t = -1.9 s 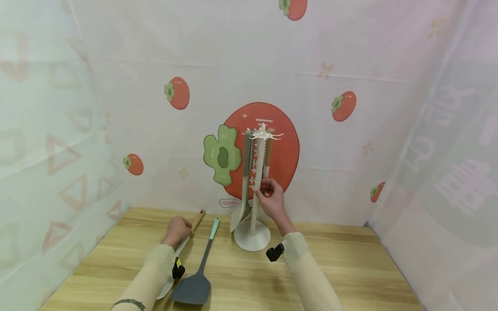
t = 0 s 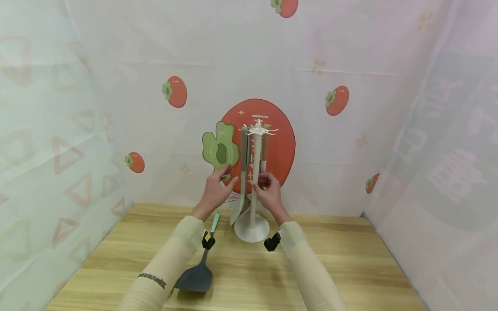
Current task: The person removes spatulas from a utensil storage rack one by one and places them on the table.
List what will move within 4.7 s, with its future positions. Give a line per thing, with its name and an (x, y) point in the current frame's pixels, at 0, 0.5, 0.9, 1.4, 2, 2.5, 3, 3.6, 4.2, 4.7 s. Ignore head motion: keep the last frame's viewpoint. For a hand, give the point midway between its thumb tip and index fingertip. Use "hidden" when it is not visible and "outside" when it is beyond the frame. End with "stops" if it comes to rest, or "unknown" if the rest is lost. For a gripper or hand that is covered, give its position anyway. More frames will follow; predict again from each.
beige spatula with taupe handle: (244, 176) (243, 176) (244, 176) (243, 177) (242, 176) (241, 176) (234, 174) (231, 174) (227, 176) (225, 177)
left hand: (230, 171) (239, 159) (241, 159) (241, 159) (239, 158) (238, 157) (232, 155) (228, 155) (226, 156) (224, 157)

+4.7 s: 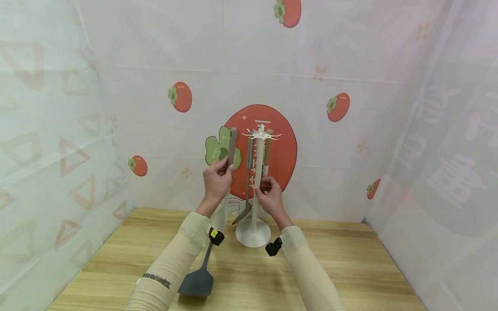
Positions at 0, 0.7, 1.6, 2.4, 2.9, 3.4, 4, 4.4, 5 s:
beige spatula with taupe handle: (228, 181) (222, 189) (210, 196) (195, 201) (185, 203) (175, 208) (163, 214) (158, 216) (153, 220)
left hand: (227, 161) (223, 168) (212, 176) (199, 178) (189, 180) (179, 184) (169, 188) (164, 188) (158, 191)

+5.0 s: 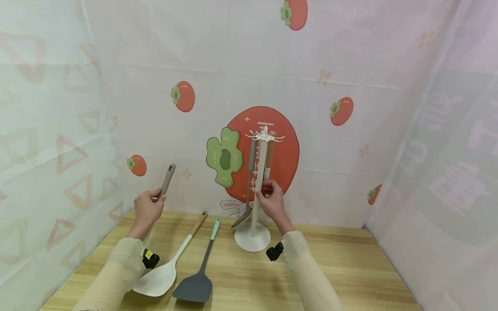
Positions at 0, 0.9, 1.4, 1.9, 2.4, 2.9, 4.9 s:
beige spatula with taupe handle: (151, 221) (146, 224) (144, 228) (143, 230) (144, 233) (145, 236) hidden
left hand: (158, 191) (153, 195) (154, 199) (152, 204) (154, 205) (156, 212) unknown

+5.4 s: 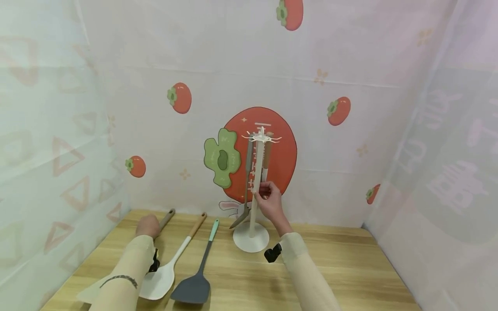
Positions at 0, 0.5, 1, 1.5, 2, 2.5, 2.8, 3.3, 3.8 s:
right hand: (253, 190) (252, 191) (253, 189) (253, 187) (257, 185) (270, 172) (269, 160) (263, 151) (262, 150)

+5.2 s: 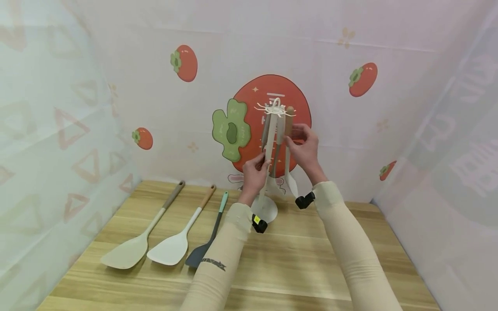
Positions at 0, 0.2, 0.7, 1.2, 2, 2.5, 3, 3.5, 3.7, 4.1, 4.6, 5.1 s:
white spatula with wooden handle: hidden (289, 153) (287, 156) (289, 156) (297, 157) (303, 162) (305, 170) (306, 181) (310, 186) (315, 195) (316, 208) (316, 216)

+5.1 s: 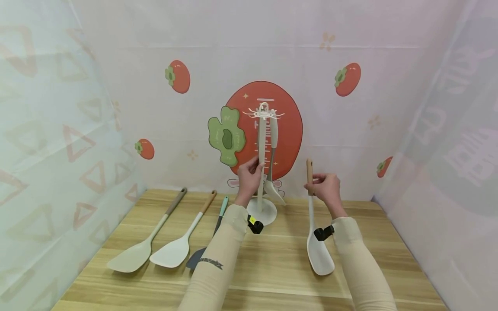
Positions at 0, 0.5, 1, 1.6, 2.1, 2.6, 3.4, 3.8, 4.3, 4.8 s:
white spatula with wooden handle: (312, 215) (313, 221) (312, 226) (312, 230) (313, 233) (313, 234) (312, 236) stops
right hand: (305, 182) (306, 188) (303, 196) (303, 201) (304, 204) (305, 206) (304, 210) (303, 213) (302, 217) (303, 217)

